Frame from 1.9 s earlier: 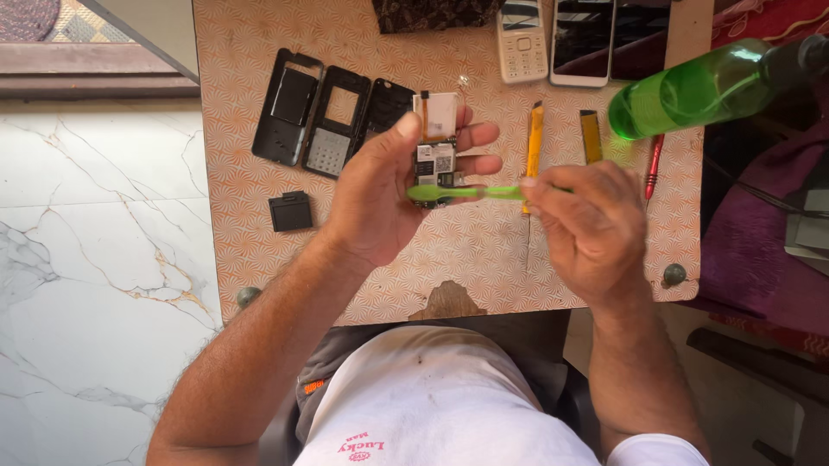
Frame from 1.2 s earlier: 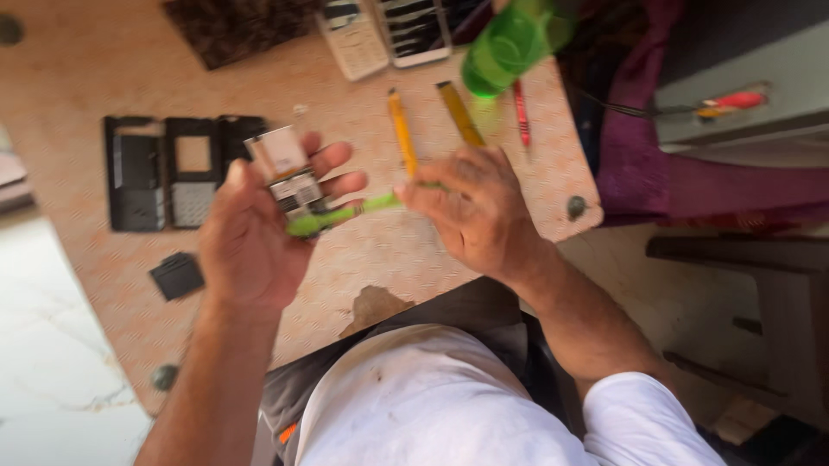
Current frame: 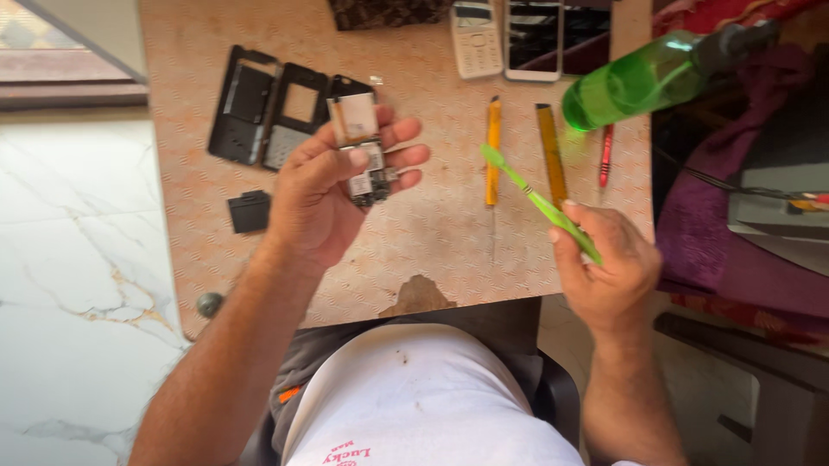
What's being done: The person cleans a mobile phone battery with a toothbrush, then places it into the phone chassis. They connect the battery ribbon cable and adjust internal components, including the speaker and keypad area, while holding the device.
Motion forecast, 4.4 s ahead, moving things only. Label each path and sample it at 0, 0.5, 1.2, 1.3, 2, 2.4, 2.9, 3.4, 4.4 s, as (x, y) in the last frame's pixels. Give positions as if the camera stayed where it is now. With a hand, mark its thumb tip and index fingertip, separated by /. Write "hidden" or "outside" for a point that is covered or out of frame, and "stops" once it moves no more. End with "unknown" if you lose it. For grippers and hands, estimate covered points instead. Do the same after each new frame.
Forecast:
green toothbrush: (541, 205) (528, 180) stops
phone circuit board with screen: (360, 146) (390, 152) (396, 151) (396, 151) (404, 152) (403, 152) stops
left hand: (366, 158)/(388, 111) (390, 168)/(420, 119) (394, 167)/(427, 116) (397, 167)/(428, 115) (395, 167)/(433, 118) (399, 169)/(427, 114) (391, 164)/(419, 109) stops
right hand: (562, 228)/(571, 207) (536, 205)/(544, 189) (418, 204)/(434, 181) (419, 204)/(432, 182) (424, 187)/(436, 172) (410, 179)/(427, 172) (426, 195)/(442, 180) (393, 228)/(408, 177) (403, 221)/(421, 179)

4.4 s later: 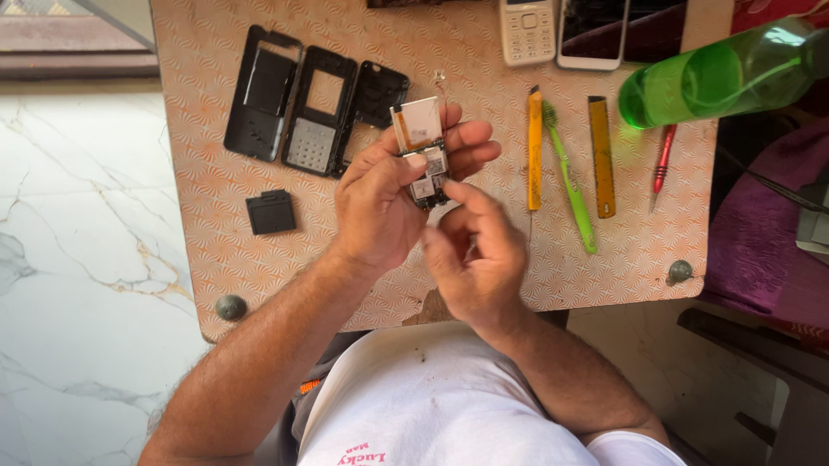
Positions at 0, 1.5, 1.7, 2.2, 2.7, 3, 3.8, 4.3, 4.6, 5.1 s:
phone circuit board with screen: (424, 150) (422, 150) (421, 149) (425, 151) (426, 153) (425, 151) (430, 150) (435, 174) (438, 174) (442, 176)
left hand: (414, 165)/(452, 110) (414, 166)/(446, 108) (414, 167)/(446, 108) (417, 173)/(452, 111) (419, 175)/(454, 113) (417, 174)/(452, 112) (406, 137)/(460, 110) (425, 186)/(469, 133) (414, 155)/(465, 122) (439, 178)/(455, 114)
right hand: (427, 230)/(448, 185) (428, 212)/(436, 184) (421, 221)/(431, 185) (421, 226)/(439, 187) (424, 227)/(438, 187) (415, 236)/(433, 187) (481, 162)/(490, 155) (531, 134)/(522, 121) (552, 128)/(543, 112) (524, 127)/(483, 94)

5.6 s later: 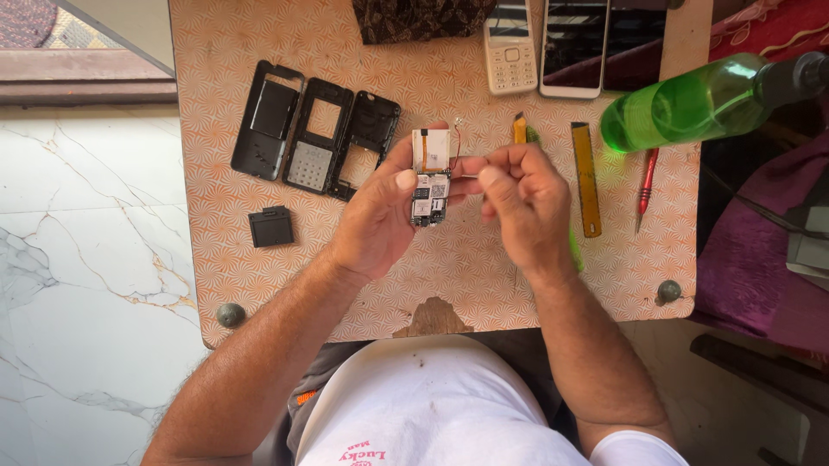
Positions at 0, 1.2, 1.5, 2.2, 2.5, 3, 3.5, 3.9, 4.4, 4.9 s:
phone circuit board with screen: (430, 176) (436, 185) (446, 190) (458, 196) (464, 201) (474, 200) (487, 191) (488, 187) (454, 191) (460, 200)
left hand: (405, 171)/(445, 124) (437, 190)/(456, 134) (438, 191)/(452, 142) (450, 202)/(448, 144) (455, 207)/(453, 149) (455, 204)/(449, 149) (430, 182)/(421, 140) (432, 185)/(431, 151) (408, 174)/(452, 162) (393, 168)/(449, 160)
right hand: (479, 155)/(478, 149) (444, 184)/(442, 181) (458, 196)/(460, 192) (500, 196)/(474, 187) (495, 201)/(475, 186) (507, 197)/(480, 183) (523, 190)/(493, 174) (521, 184)/(495, 171) (450, 210)/(458, 188) (449, 213)/(471, 190)

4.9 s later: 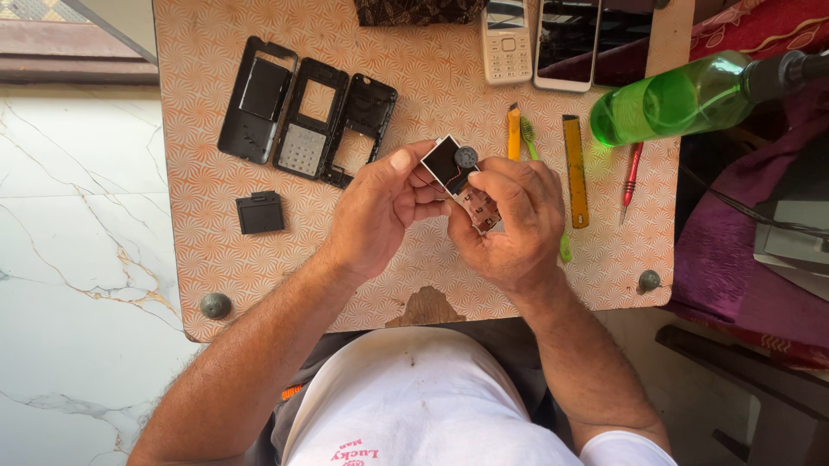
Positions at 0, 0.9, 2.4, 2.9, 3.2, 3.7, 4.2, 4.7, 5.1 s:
phone circuit board with screen: (462, 185) (478, 180) (529, 158) (517, 147) (517, 146) (483, 147) (473, 145) (467, 149) (464, 142)
black phone chassis frame: (359, 131) (359, 131) (455, 147) (455, 145) (454, 140) (454, 137) (448, 137) stops
left hand: (398, 150)/(450, 147) (416, 171)/(435, 143) (425, 124)/(467, 120) (436, 136)/(469, 121) (437, 136)/(462, 116) (434, 134)/(467, 110) (445, 156)/(466, 109) stops
right hand: (451, 198)/(476, 174) (465, 192)/(491, 173) (566, 164)/(530, 137) (552, 152)/(521, 126) (549, 155)/(522, 127) (478, 164)/(493, 143) (454, 158)/(483, 140) (445, 161)/(474, 138) (461, 157)/(474, 142)

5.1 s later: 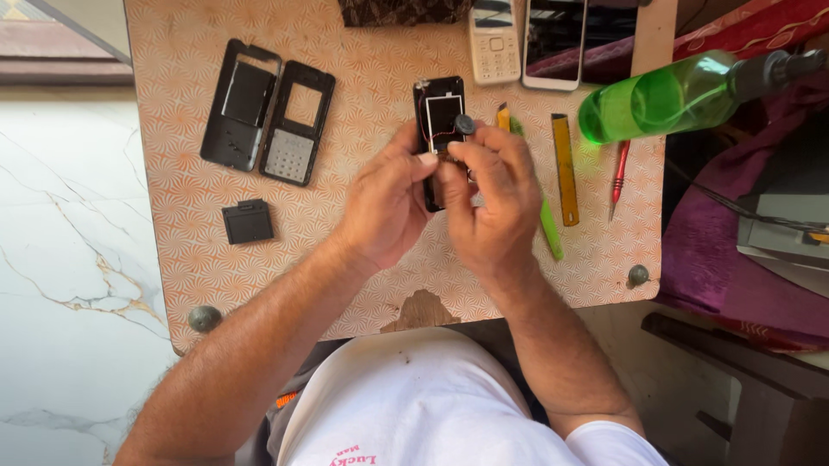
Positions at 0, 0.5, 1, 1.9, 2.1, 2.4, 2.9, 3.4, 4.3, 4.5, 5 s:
phone circuit board with screen: (447, 145) (437, 150) (452, 147) (466, 158) (465, 160) (465, 161) (466, 155) (461, 153) (461, 155) (466, 156) (424, 138)
black phone chassis frame: (430, 141) (432, 141) (446, 141) (464, 152) (464, 153) (465, 152) (467, 145) (462, 143) (462, 148) (467, 149) (422, 130)
left hand: (427, 157)/(453, 113) (411, 154)/(447, 111) (425, 168)/(441, 128) (447, 171)/(455, 135) (445, 172)/(460, 139) (444, 171)/(457, 142) (452, 197)/(460, 143) (445, 188)/(454, 142) (446, 193)/(460, 149) (453, 187)/(464, 149) (428, 171)/(425, 132)
right hand: (444, 160)/(458, 146) (472, 181)/(481, 142) (473, 178)/(483, 136) (478, 186)/(479, 124) (476, 190)/(480, 122) (471, 193)/(479, 117) (468, 187)/(487, 116) (467, 187)/(484, 115) (487, 192)/(484, 125) (486, 194)/(487, 127) (540, 154)/(545, 132)

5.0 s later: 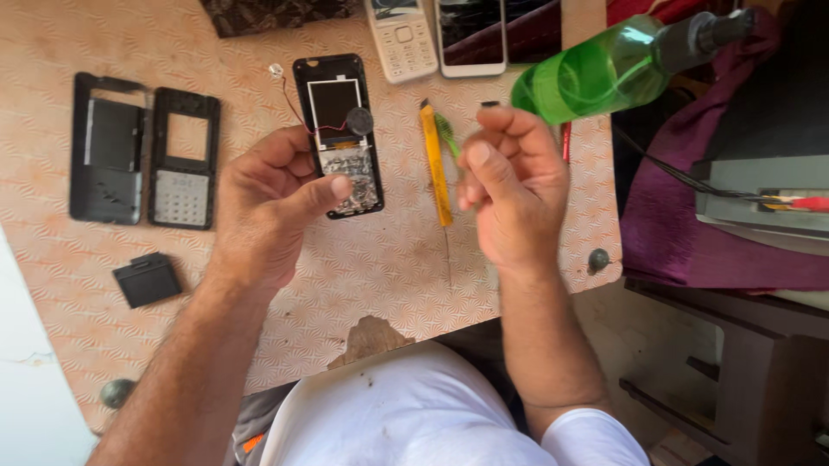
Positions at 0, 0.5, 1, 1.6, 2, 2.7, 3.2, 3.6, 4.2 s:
phone circuit board with screen: (342, 145) (366, 148) (339, 133) (338, 130) (338, 129) (370, 137) (369, 135) stops
black phone chassis frame: (338, 136) (359, 137) (330, 123) (325, 123) (324, 122) (353, 130) (356, 125) stops
left hand: (350, 187)/(344, 136) (366, 187)/(363, 139) (348, 174)/(334, 131) (349, 170)/(330, 133) (350, 168)/(330, 134) (340, 152)/(361, 135) (335, 152)/(358, 125) (336, 153)/(358, 125) (332, 146)/(358, 124)
right hand: (481, 151)/(485, 122) (420, 196)/(416, 164) (391, 221)/(393, 189) (380, 203)/(389, 194) (381, 205)/(391, 197) (402, 163)/(405, 141) (400, 164)/(406, 134) (397, 169)/(401, 142) (388, 170)/(393, 144)

